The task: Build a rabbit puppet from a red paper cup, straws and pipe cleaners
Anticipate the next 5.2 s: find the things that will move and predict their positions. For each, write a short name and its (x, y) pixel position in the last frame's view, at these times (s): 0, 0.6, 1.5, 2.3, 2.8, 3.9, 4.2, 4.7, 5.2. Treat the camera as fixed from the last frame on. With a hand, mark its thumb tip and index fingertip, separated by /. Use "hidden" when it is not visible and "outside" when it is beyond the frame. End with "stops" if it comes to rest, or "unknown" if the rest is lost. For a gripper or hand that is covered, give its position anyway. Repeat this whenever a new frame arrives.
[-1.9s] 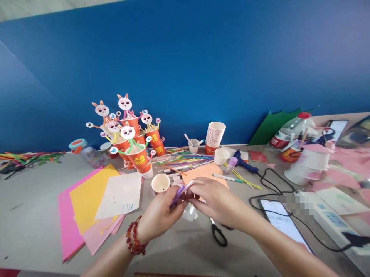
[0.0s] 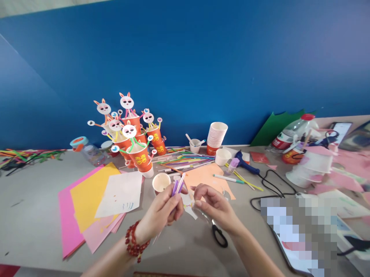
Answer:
bundle of purple and pink straws: (176, 190) (180, 189) (179, 188) (179, 189) (181, 190) (180, 194) stops
roll of clear tape: hidden hidden hidden hidden hidden (197, 208) (195, 208) (191, 207) (189, 206)
left hand: (181, 192)/(184, 192) (183, 192)/(184, 198) (184, 193)/(185, 200) (184, 193)/(185, 201) (185, 195)/(187, 202) (184, 198)/(185, 207) (185, 201)/(184, 211) (186, 204)/(182, 212) (184, 201)/(185, 208)
right hand: (197, 202)/(199, 203) (192, 197)/(194, 200) (186, 193)/(188, 197) (187, 188)/(190, 195) (189, 187)/(192, 195) (186, 191)/(189, 194) (188, 199)/(182, 180) (184, 205)/(180, 195) (182, 197)/(182, 195)

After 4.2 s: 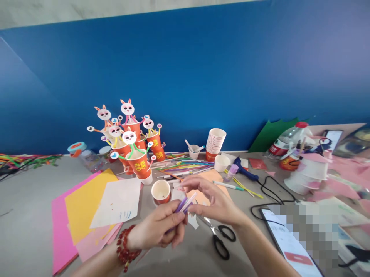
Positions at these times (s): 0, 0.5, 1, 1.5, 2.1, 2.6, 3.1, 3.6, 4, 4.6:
bundle of purple and pink straws: (182, 206) (182, 207) (181, 205) (182, 205) (184, 210) (186, 209) (185, 206) (184, 202) (188, 203) (192, 193)
roll of clear tape: (196, 217) (192, 217) (190, 216) (191, 213) (195, 221) (192, 218) (192, 216) (189, 211) hidden hidden
left hand: (186, 211)/(185, 221) (186, 213)/(183, 222) (185, 210)/(186, 218) (185, 208)/(185, 216) (185, 214)/(185, 226) (187, 215)/(184, 223) (187, 210)/(186, 219) (183, 206)/(181, 215) (183, 214)/(186, 214) (186, 205)/(190, 197)
right hand: (189, 208)/(183, 188) (185, 215)/(181, 204) (183, 206)/(183, 204) (190, 192)/(187, 194) (196, 213)/(188, 196) (197, 214)/(192, 197) (197, 205)/(195, 202) (188, 208)/(192, 219) (187, 207)/(190, 213) (189, 188)/(196, 201)

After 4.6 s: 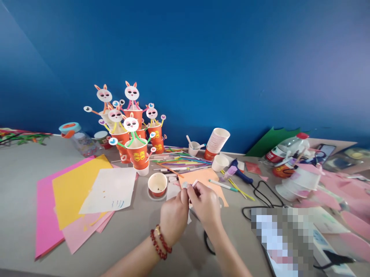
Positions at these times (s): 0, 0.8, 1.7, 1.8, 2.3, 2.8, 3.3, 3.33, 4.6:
bundle of purple and pink straws: (190, 189) (184, 217) (183, 211) (183, 211) (183, 211) (185, 209) stops
left hand: (182, 200)/(187, 193) (193, 202)/(196, 214) (190, 199)/(193, 209) (190, 200)/(192, 208) (188, 198)/(193, 207) stops
right hand: (188, 184)/(193, 198) (189, 194)/(194, 200) (190, 192)/(190, 193) (190, 190)/(189, 192) (188, 187)/(189, 192) (189, 186)/(190, 192) (194, 185)/(191, 191) (194, 187)/(191, 191) (191, 187)/(190, 192)

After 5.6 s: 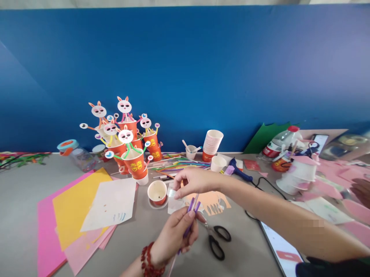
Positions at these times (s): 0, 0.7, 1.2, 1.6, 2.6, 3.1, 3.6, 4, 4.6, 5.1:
bundle of purple and pink straws: (190, 216) (183, 222) (179, 190) hidden hidden hidden hidden (179, 215) (186, 198) (178, 213)
roll of clear tape: (173, 193) (173, 195) (173, 208) (178, 215) (173, 213) (172, 208) (173, 206) (177, 197) (172, 185) (171, 186)
left hand: (194, 209)/(204, 220) (192, 200)/(199, 213) (181, 200)/(180, 202) unknown
right hand: (173, 201)/(176, 195) (179, 200)/(176, 196) (178, 222)/(173, 212) (173, 234)/(177, 217) (171, 229)/(174, 215) (174, 223)/(172, 211) (173, 220)/(173, 209) (176, 205)/(181, 200) (165, 177)/(183, 182) (164, 180)/(181, 184)

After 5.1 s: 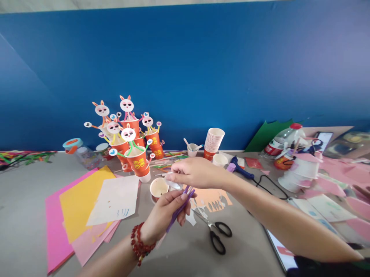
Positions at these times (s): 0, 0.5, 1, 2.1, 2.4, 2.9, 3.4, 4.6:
bundle of purple and pink straws: (180, 208) (180, 207) (179, 208) (178, 188) (180, 187) (178, 188) (176, 189) (172, 193)
roll of clear tape: (173, 182) (172, 181) (170, 184) (177, 209) (175, 209) (173, 208) (177, 211) (184, 206)
left hand: (188, 193)/(196, 195) (187, 194)/(192, 198) (187, 192)/(192, 197) (180, 199)/(181, 189) (179, 204)/(176, 191) (175, 199)/(176, 189) (173, 193)/(178, 188) (174, 188)/(180, 189)
right hand: (167, 176)/(183, 180) (166, 175)/(181, 180) (167, 183)/(178, 187) (178, 223)/(177, 216) (175, 224)/(175, 215) (173, 222)/(172, 213) (180, 225)/(175, 216) (188, 218)/(185, 212)

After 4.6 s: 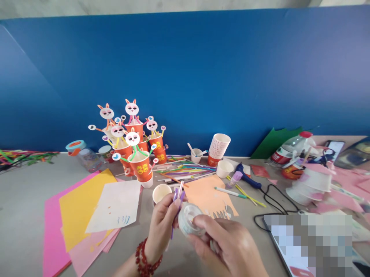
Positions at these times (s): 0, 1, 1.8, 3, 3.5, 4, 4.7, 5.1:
bundle of purple and pink straws: (177, 203) (177, 212) (177, 212) (176, 214) (179, 219) (184, 224) stops
roll of clear tape: (191, 220) (199, 213) (199, 212) (196, 207) (199, 209) (201, 218) (200, 214) (197, 214)
left hand: (179, 198)/(185, 199) (180, 200)/(185, 198) (180, 199)/(182, 199) (179, 203)/(182, 207) (183, 209)/(185, 214) (191, 213)/(192, 220) (188, 208)/(188, 214) (188, 211)/(188, 216)
right hand: (196, 234)/(192, 227) (202, 225)/(204, 225) (201, 224)/(203, 224) (198, 214)/(199, 214) (204, 215)/(197, 207) (202, 215)/(198, 207) (203, 218)/(201, 215) (228, 233)/(225, 228)

